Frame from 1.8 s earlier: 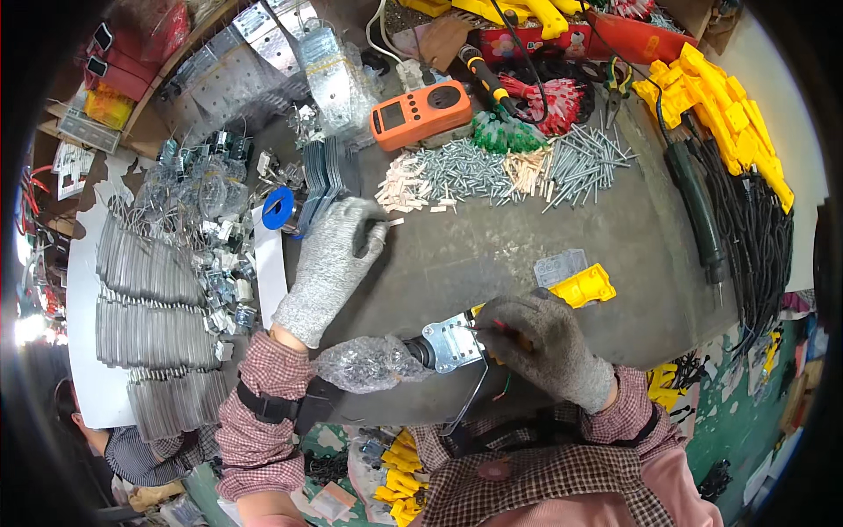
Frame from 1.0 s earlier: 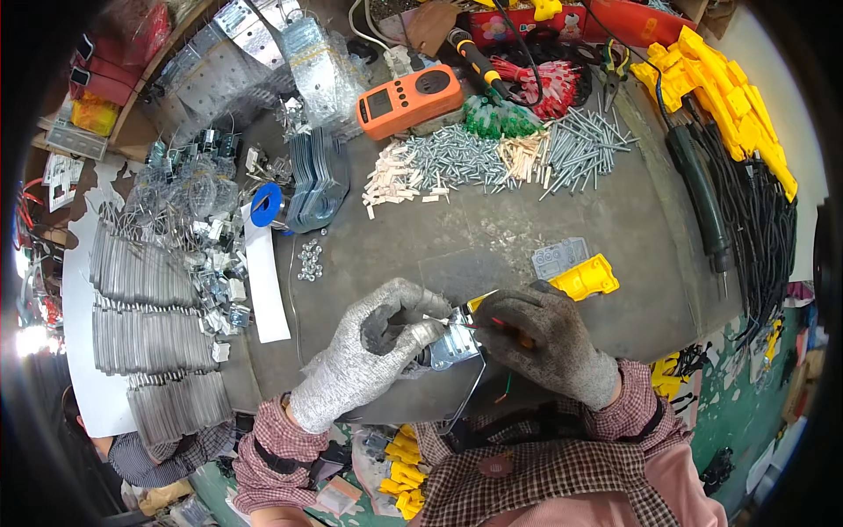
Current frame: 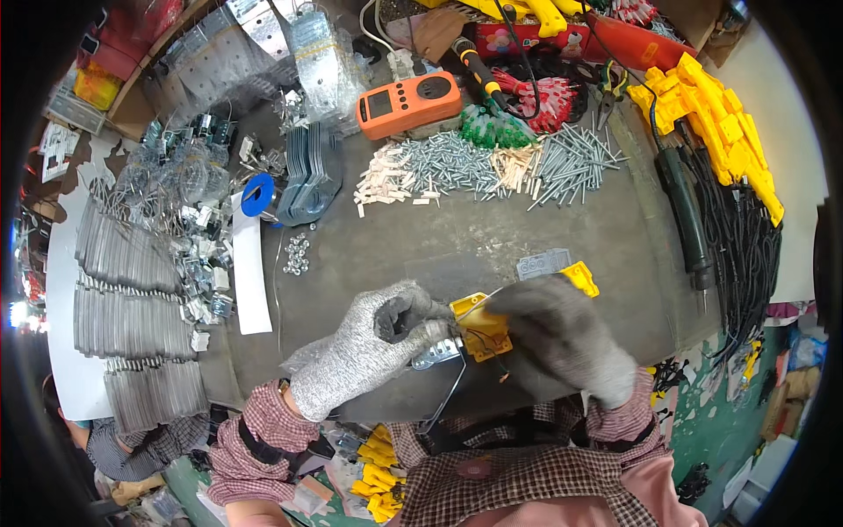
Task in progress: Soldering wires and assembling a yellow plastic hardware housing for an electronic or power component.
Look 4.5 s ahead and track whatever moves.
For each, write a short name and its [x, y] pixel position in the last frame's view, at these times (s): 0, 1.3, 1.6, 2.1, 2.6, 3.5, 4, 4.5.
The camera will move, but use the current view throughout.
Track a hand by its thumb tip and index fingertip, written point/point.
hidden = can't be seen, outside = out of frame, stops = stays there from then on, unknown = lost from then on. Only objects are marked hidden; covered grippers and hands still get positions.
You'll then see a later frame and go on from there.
yellow handle housing with bubble-wrapped metal head: [468, 332] [441, 331] [441, 331] [434, 333] [447, 350] stops
black power cord with plug: hidden [704, 173] [700, 221] [606, 185] [624, 217] [627, 215] [624, 216] [626, 223]
small white insulating sleeve: hidden hidden hidden hidden [460, 271] [439, 260] [423, 255] hidden
left hand: [445, 333]/[437, 323] [488, 170]/[483, 151] [409, 251]/[417, 242] [382, 321]/[387, 312] [472, 285]/[477, 226] [445, 269]/[447, 258] [424, 258]/[432, 245] [442, 271]/[445, 256]
right hand: [508, 343]/[499, 310] [707, 191]/[716, 187] [706, 191]/[691, 188] [610, 319]/[583, 302] [494, 223]/[489, 225] [492, 247]/[487, 243] [480, 274]/[474, 259] [471, 280]/[463, 269]

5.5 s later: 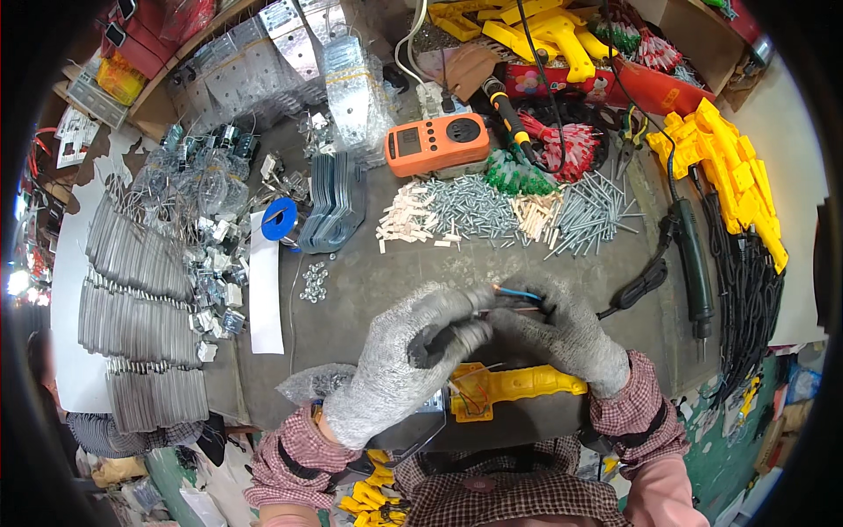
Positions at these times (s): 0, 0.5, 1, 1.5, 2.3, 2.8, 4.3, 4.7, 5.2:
yellow handle housing with bubble-wrapped metal head: [460, 393] [460, 393] [460, 393] [460, 393] [460, 393] [460, 393] [477, 403] stops
left hand: [479, 334]/[486, 312] [469, 342]/[478, 324] [468, 331]/[470, 314] [471, 334]/[479, 320] [469, 315]/[464, 305] [419, 364]/[397, 365] [474, 376]/[479, 342] [482, 380]/[476, 320] [482, 380]/[478, 336]
right hand: [494, 325]/[489, 300] [494, 338]/[481, 305] [498, 331]/[492, 302] [499, 327]/[496, 303] [495, 328]/[496, 317] [506, 340]/[493, 328] [514, 354]/[506, 330] [522, 362]/[507, 347] [505, 352]/[498, 350]

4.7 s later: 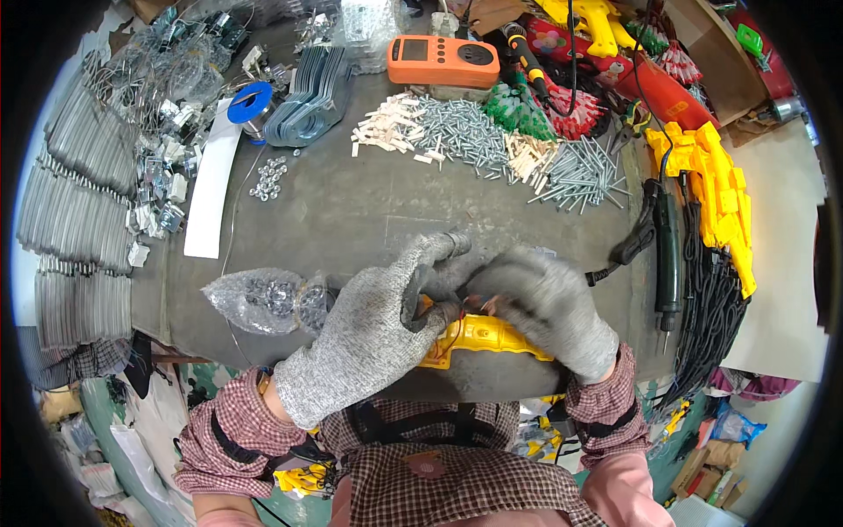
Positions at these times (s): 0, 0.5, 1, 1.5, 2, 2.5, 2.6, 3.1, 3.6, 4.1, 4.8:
yellow handle housing with bubble-wrapped metal head: [437, 345] [439, 341] [437, 339] [436, 341] [439, 342] [441, 342] [442, 342] [438, 346] [431, 350] [434, 349] [457, 327]
black power cord with plug: [632, 242] [620, 234] [623, 234] [622, 236] [619, 234] [620, 233] [621, 234] [626, 232] [618, 229] stops
left hand: [446, 316]/[452, 243] [446, 315]/[448, 264] [443, 315]/[448, 288] [448, 312]/[451, 292] [449, 314]/[445, 275] [447, 320]/[451, 297] [448, 317]/[452, 294] [442, 317]/[446, 292] [454, 315]/[456, 267] [454, 323]/[462, 235] [446, 313]/[473, 226]
right hand: [491, 305]/[478, 284] [476, 288]/[465, 287] [524, 284]/[510, 289] [480, 285]/[468, 265] [468, 298]/[467, 283] [471, 289]/[463, 285] [471, 298]/[463, 290] [471, 318]/[469, 295] [465, 317]/[471, 296] [474, 333]/[476, 315] [473, 325]/[466, 295]

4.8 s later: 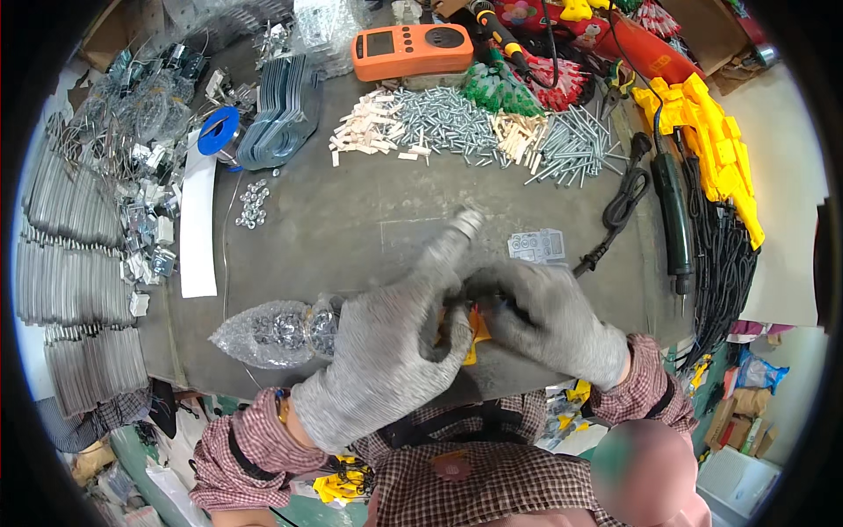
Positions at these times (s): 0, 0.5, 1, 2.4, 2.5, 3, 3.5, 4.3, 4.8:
yellow handle housing with bubble-wrapped metal head: [472, 329] [499, 334] [476, 333] [469, 329] [469, 329] [473, 343] [467, 315] [464, 306] [460, 311]
black power cord with plug: [624, 200] [628, 199] [637, 202] [651, 197] [653, 198] [640, 205] [637, 206] [637, 200] [633, 201]
left hand: [458, 316]/[473, 222] [462, 340]/[515, 270] [454, 323]/[480, 248] [488, 255]/[457, 238] [485, 284]/[455, 255] [459, 321]/[440, 305] [446, 346]/[436, 330] [457, 327]/[441, 351] [451, 328]/[431, 343]
right hand: [488, 321]/[476, 291] [490, 314]/[479, 296] [486, 319]/[479, 278] [520, 275]/[506, 259] [520, 274]/[508, 257] [477, 321]/[462, 312] [473, 332]/[468, 314] [474, 330]/[474, 309] [473, 323]/[471, 302]

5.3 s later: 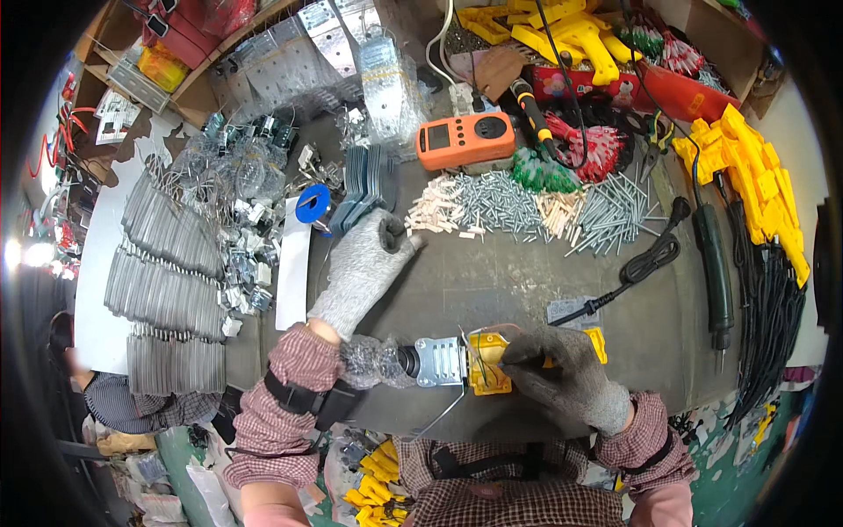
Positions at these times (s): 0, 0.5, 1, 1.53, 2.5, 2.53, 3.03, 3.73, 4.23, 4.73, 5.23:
yellow handle housing with bubble-wrapped metal head: [477, 362] [474, 363] [483, 357] [487, 354] [497, 340] [491, 340] [478, 367] stops
black power cord with plug: [649, 260] [643, 256] [648, 259] [650, 260] [657, 258] [651, 256] [638, 311] [641, 305] stops
small white insulating sleeve: [410, 233] [434, 287] [466, 360] [479, 366] hidden hidden hidden hidden hidden hidden hidden
small metal thermostat switch with wire: hidden hidden hidden hidden hidden hidden hidden hidden [549, 377] [661, 435] hidden
left hand: [414, 239]/[397, 238] [402, 237]/[400, 226] [466, 370]/[467, 350] [477, 376]/[481, 354] [498, 372]/[492, 357] [495, 374]/[490, 359] [487, 451]/[486, 433] [318, 128]/[309, 123] [494, 382]/[499, 362] outside/[436, 518] [460, 504]/[488, 477]
right hand: [511, 375]/[511, 359] [511, 359]/[508, 342] [507, 374]/[508, 358] [506, 374]/[508, 358] [533, 368]/[527, 351] [541, 365]/[534, 348] [618, 398]/[607, 380] [580, 343]/[576, 328] [481, 409]/[520, 337] [614, 433]/[659, 408] [606, 463]/[589, 446]

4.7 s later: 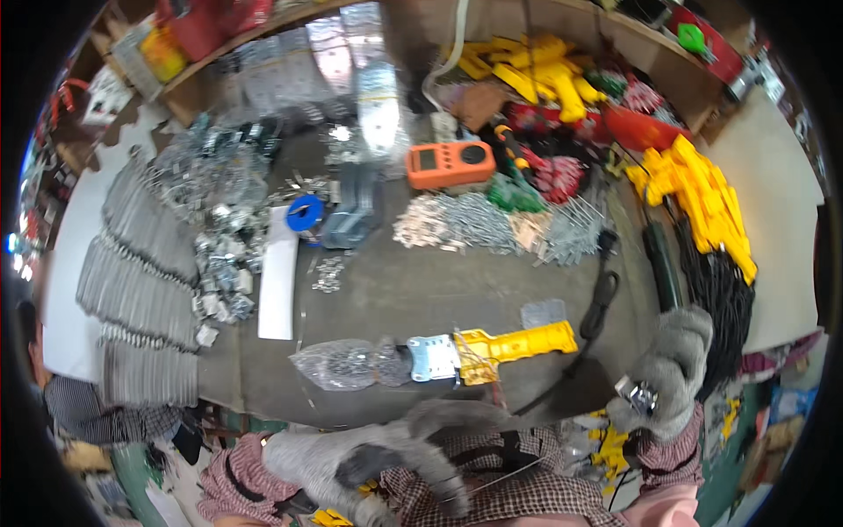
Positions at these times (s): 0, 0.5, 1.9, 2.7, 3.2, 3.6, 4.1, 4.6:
yellow handle housing with bubble-wrapped metal head: [468, 357] [468, 357] [465, 365] [459, 367] [456, 370] [456, 369] [456, 369] [473, 355]
left hand: [421, 524]/[475, 486] [471, 488]/[488, 463] [415, 400]/[417, 369] [413, 398]/[414, 359] [408, 402]/[412, 361] [410, 402]/[413, 362] [407, 401]/[414, 359] [457, 413]/[480, 353]
right hand: [596, 401]/[631, 372] [591, 433]/[574, 422] [555, 370]/[533, 358] [554, 376]/[530, 355] [554, 373]/[532, 356] [551, 379]/[534, 352] [538, 376]/[517, 359] [519, 367]/[506, 344]

